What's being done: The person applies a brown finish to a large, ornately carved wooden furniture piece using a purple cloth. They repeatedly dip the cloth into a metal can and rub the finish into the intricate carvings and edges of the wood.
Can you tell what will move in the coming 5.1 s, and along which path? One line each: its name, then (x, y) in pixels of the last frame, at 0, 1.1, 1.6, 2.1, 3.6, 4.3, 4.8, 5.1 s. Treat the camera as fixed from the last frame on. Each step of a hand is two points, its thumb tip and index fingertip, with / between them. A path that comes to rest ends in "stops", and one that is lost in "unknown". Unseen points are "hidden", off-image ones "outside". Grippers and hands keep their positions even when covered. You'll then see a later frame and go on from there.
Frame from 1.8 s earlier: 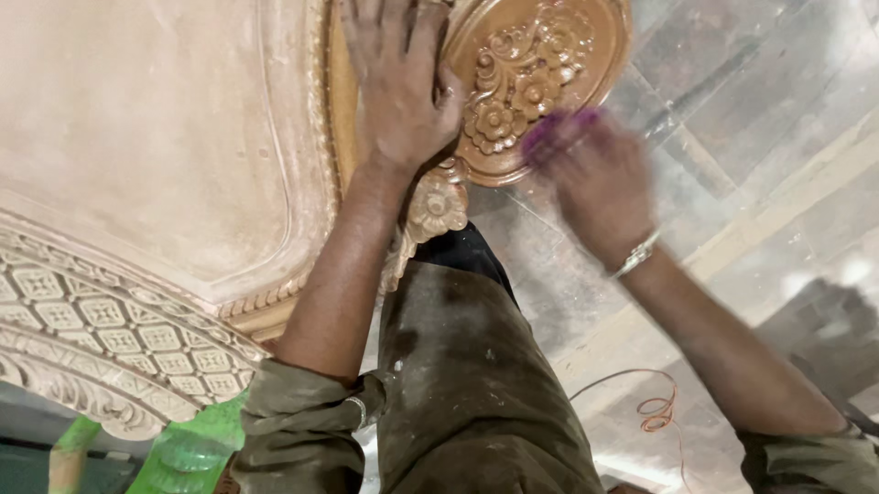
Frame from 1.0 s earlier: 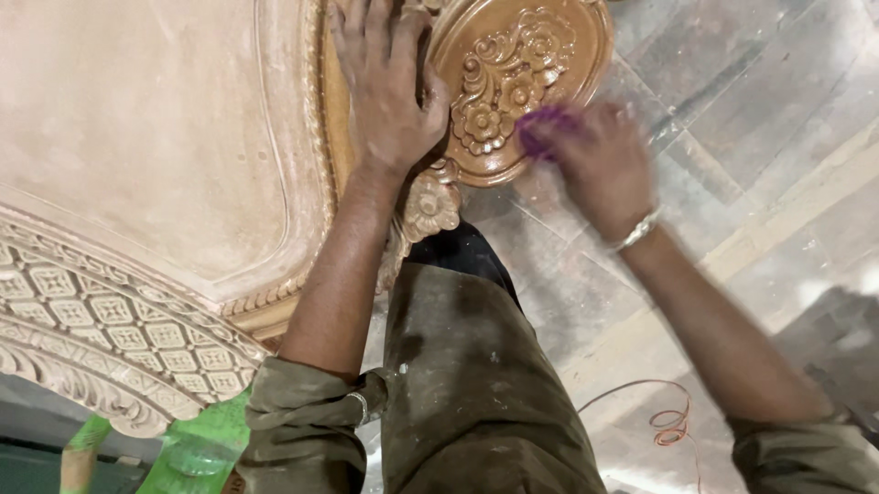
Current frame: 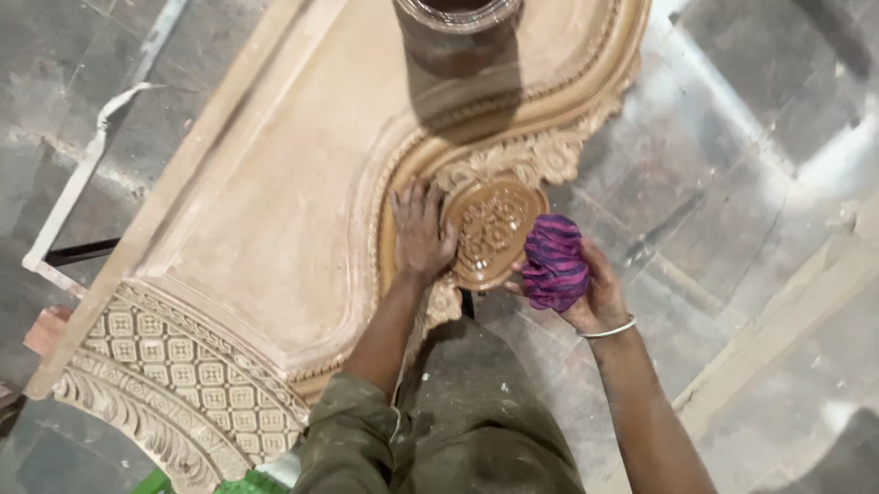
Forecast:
purple cloth: (554, 262) (500, 20) outside (496, 245) (380, 283) (381, 282) (375, 311) (362, 306)
left hand: (450, 222)/(435, 184) (489, 225)/(465, 182) (502, 270)/(466, 247) (410, 372)/(378, 349) (316, 344)/(301, 310) (312, 338)/(299, 309) stops
right hand: (588, 240)/(540, 231) (504, 8)/(502, 10) outside (496, 226)/(484, 225) (378, 291)/(371, 280) (375, 305)/(369, 286) (371, 323)/(363, 300) (360, 318)/(357, 294)

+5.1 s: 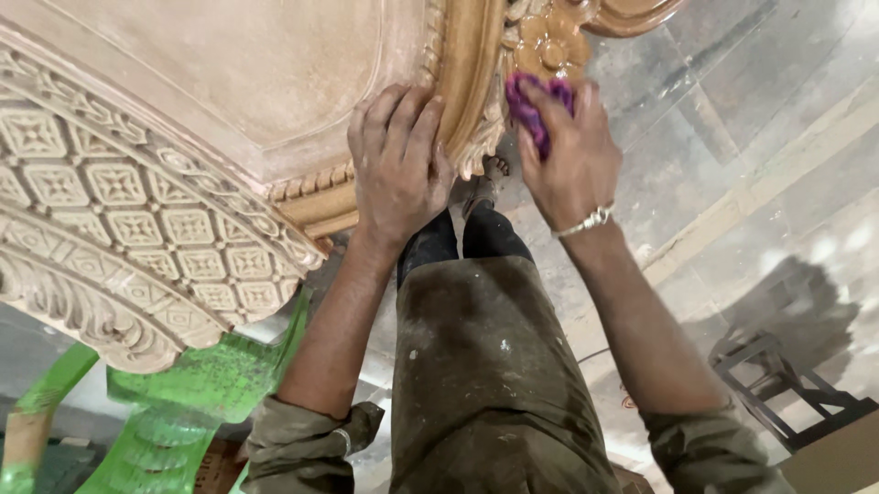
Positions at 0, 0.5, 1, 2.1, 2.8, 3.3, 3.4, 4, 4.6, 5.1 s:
purple cloth: (536, 106) (555, 122) (528, 76) (523, 57) (520, 40) (498, 140) (513, 123) (521, 113) (501, 184) (518, 147)
left hand: (439, 141)/(435, 95) (440, 144)/(433, 97) (442, 145)/(434, 100) (446, 138)/(436, 94) (440, 138)/(433, 94) (426, 137)/(430, 96) (425, 139)/(430, 99) (428, 144)/(416, 105) (434, 157)/(427, 110) (431, 160)/(429, 117)
right hand: (526, 124)/(534, 83) (537, 136)/(544, 87) (532, 116)/(520, 98) (537, 84)/(526, 70) (534, 94)/(509, 64) (513, 134)/(505, 97) (518, 150)/(508, 118) (526, 144)/(523, 129) (506, 171)/(513, 158) (520, 139)/(540, 141)

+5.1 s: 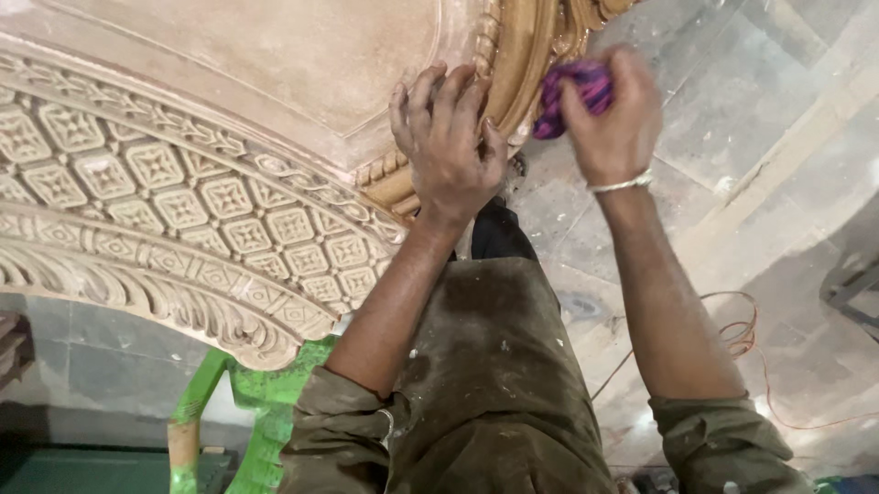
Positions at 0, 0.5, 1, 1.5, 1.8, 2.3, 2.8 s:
purple cloth: (575, 95) (562, 111) (564, 125) (551, 128) (547, 128) (544, 129) (597, 104)
left hand: (488, 124)/(480, 81) (476, 122)/(479, 80) (480, 125)/(481, 82) (479, 131)/(473, 81) (479, 130)/(473, 81) (471, 124)/(471, 74) (456, 123)/(462, 87)
right hand: (577, 86)/(598, 83) (550, 118)/(566, 102) (559, 122)/(558, 109) (528, 152)/(531, 145) (533, 152)/(534, 141) (527, 155)/(532, 140) (568, 119)/(591, 64)

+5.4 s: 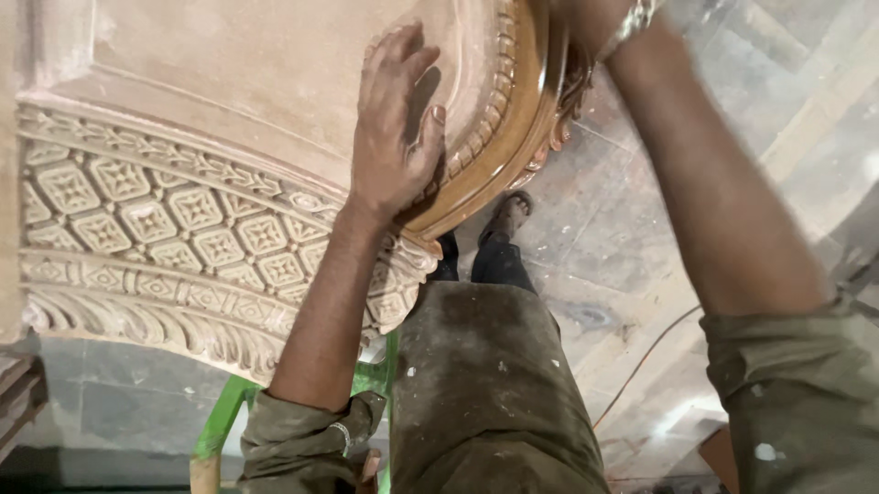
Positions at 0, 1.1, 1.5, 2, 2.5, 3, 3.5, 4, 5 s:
purple cloth: hidden (581, 89) (645, 39) (610, 118) (564, 183) (600, 104) (575, 58) (601, 89) hidden
left hand: (441, 102)/(436, 48) (486, 32)/outside (487, 28)/outside (494, 21)/outside (497, 24)/outside (500, 9)/outside outside outside outside

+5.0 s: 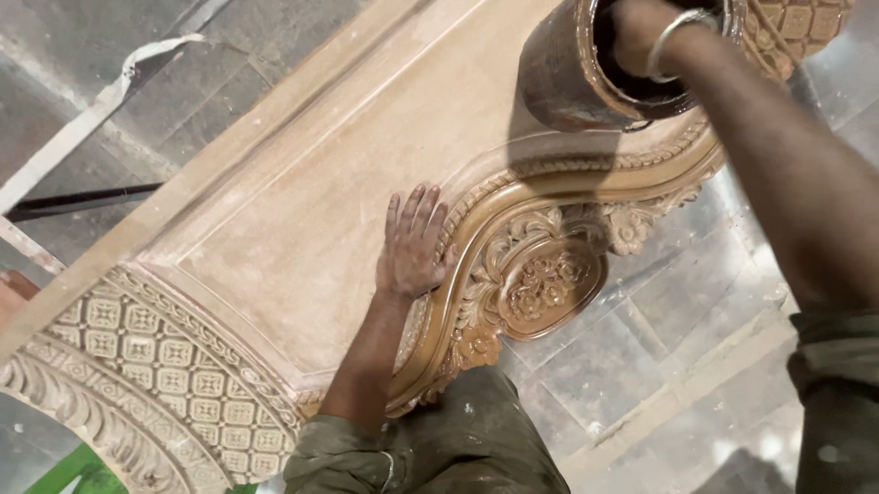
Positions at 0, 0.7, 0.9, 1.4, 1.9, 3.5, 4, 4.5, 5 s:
purple cloth: hidden (697, 109) (689, 174) (519, 269) (490, 259) (501, 248) (503, 250) (474, 274) (481, 276)
left hand: (453, 246)/(443, 204) (449, 239)/(442, 198) (446, 227)/(445, 195) (439, 219)/(435, 193) unknown
right hand: (625, 37)/(624, 24) (685, 110)/(671, 85) (648, 174)/(632, 151) (516, 285)/(513, 258) (492, 279)/(477, 247) (492, 264)/(495, 239) (500, 279)/(491, 248) (475, 295)/(472, 261) (479, 282)/(485, 258)

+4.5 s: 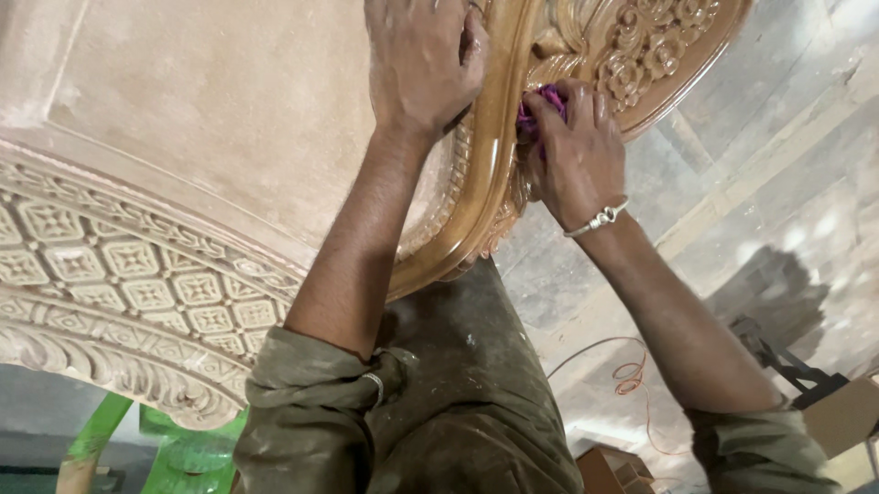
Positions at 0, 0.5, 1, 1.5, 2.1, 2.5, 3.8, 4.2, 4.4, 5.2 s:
purple cloth: (541, 110) (554, 111) (546, 97) (544, 122) (558, 120) (549, 126) (554, 107) (557, 120) (620, 74) (569, 57)
right hand: (544, 142)/(536, 91) (550, 121)/(560, 80) (536, 100)/(554, 84) (529, 142)/(529, 111) (537, 113)/(548, 92) (531, 151)/(529, 123) (547, 154)/(537, 127) (563, 159)/(543, 132) (585, 82)/(590, 38) (547, 90)/(566, 53)

